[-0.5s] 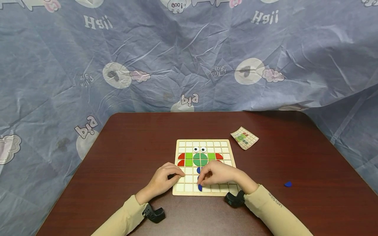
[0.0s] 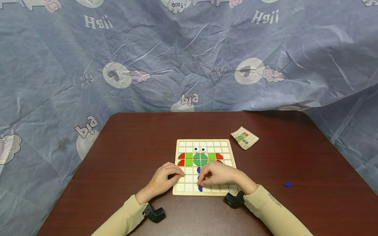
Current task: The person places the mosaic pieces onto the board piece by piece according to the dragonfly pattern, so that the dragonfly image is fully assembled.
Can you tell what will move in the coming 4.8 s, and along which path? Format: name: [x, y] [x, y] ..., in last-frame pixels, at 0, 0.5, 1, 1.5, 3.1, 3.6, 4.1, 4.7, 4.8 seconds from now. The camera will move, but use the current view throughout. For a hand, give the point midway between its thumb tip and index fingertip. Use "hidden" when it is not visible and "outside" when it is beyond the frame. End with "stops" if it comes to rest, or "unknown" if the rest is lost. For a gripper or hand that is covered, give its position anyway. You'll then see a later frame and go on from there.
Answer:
blue semicircle mosaic piece: [288, 184] [288, 184] [288, 184] [288, 184] [278, 174] [273, 172] [260, 168] [242, 162] [238, 163]
right hand: [205, 186] [206, 180] [233, 169] [264, 169] [283, 174] [276, 172] [265, 169] [246, 161] [242, 162]

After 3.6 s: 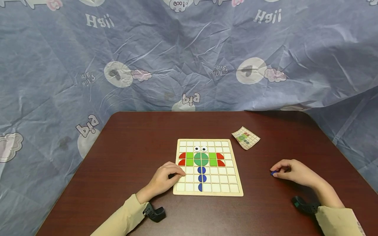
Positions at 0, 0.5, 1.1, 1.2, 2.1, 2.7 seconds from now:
blue semicircle mosaic piece: [274, 172] [261, 168] [243, 162] [239, 163] [207, 181] [205, 187]
right hand: [277, 173] [266, 170] [247, 162] [243, 163] [210, 178] [208, 184]

